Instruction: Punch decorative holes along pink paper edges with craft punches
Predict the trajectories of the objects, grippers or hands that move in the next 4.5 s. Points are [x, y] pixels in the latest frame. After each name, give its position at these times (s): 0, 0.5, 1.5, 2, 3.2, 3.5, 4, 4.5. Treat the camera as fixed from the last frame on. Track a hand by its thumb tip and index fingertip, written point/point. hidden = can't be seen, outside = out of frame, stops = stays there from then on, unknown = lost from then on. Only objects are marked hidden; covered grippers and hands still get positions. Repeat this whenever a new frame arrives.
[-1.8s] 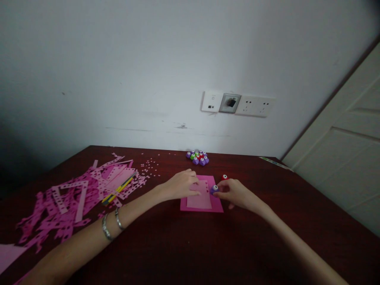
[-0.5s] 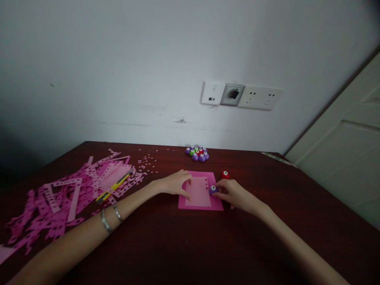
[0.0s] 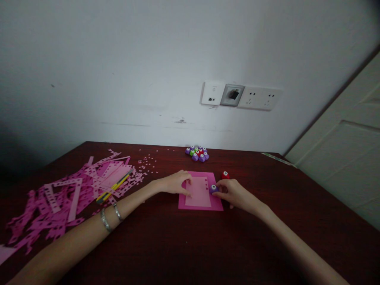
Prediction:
left hand: [192, 198]/[191, 186] [191, 186]/[188, 178] [187, 175]/[187, 176] [188, 176]/[188, 178] [188, 177]/[188, 179] [190, 178]/[190, 176] [200, 202]/[198, 182] [199, 199]/[201, 182]

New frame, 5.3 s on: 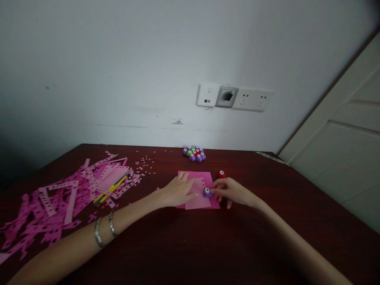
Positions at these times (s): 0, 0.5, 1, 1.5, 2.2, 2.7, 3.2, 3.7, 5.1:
left hand: [199, 194]/[196, 179] [201, 203]/[201, 184] [203, 195]/[203, 187] [197, 185]/[197, 193] [205, 179]/[201, 192] [205, 180]/[197, 196] [211, 187]/[200, 197] [210, 190]/[200, 198] [210, 191]/[200, 198]
right hand: [210, 191]/[210, 192] [208, 196]/[208, 193] [209, 187]/[211, 193] [204, 188]/[215, 203] [203, 189]/[212, 200] [203, 188]/[211, 201] [203, 190]/[210, 201] [204, 191]/[209, 201] [203, 192]/[207, 201]

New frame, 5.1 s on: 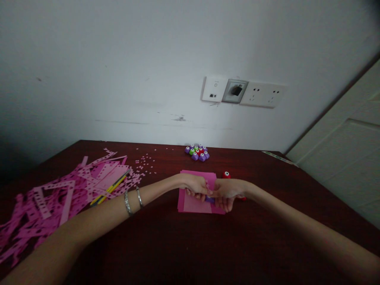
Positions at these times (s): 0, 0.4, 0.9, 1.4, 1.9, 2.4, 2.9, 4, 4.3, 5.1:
purple craft punch: [210, 199] [209, 199] [210, 198] [211, 198] [229, 199] [236, 201] [242, 197] stops
left hand: [215, 194]/[203, 202] [214, 193]/[203, 204] [206, 195]/[200, 187] [202, 211]/[196, 190] [202, 211]/[197, 189] [202, 206]/[201, 187] [201, 205]/[201, 188] [186, 153]/[184, 151] [187, 152]/[185, 154] [187, 150]/[185, 150]
right hand: [206, 195]/[211, 205] [206, 194]/[217, 205] [217, 193]/[220, 192] [215, 202]/[212, 196] [236, 205]/[234, 201] [235, 195]/[237, 198] [215, 184]/[213, 189] stops

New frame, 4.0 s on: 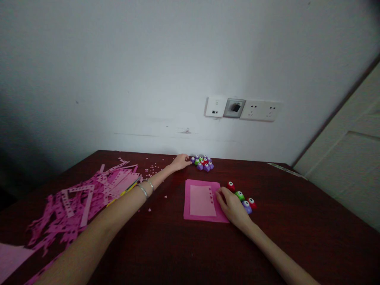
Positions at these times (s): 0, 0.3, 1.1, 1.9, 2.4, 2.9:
purple craft punch: [192, 159] [193, 159] [192, 156] [203, 189] [210, 200] [222, 203]
left hand: [192, 163]/[190, 161] [193, 163]/[191, 164] [193, 159]/[191, 159] [200, 194]/[201, 191] [208, 205]/[212, 201] [203, 207]/[204, 187]
right hand: [218, 193]/[217, 198] [218, 193]/[218, 199] [219, 193]/[219, 199] [218, 191]/[216, 187] [215, 206]/[210, 200] [226, 208]/[222, 205]

